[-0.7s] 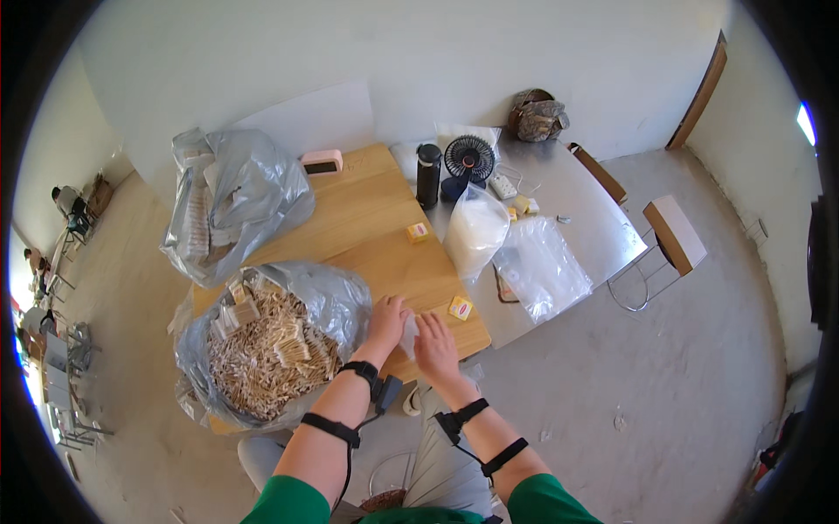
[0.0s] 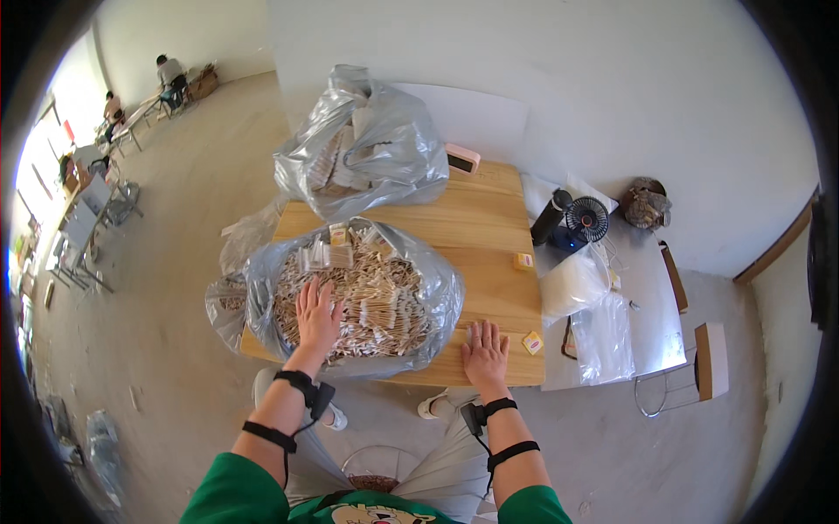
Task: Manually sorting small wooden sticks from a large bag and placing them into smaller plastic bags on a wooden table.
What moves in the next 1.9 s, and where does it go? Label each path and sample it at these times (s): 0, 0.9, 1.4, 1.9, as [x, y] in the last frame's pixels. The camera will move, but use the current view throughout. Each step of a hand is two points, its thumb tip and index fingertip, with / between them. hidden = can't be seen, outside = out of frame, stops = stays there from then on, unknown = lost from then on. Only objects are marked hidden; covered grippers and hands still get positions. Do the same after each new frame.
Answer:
right hand: [466, 346]/[477, 322] [369, 312]/[367, 290] [444, 288]/[455, 278] [412, 264]/[418, 243]

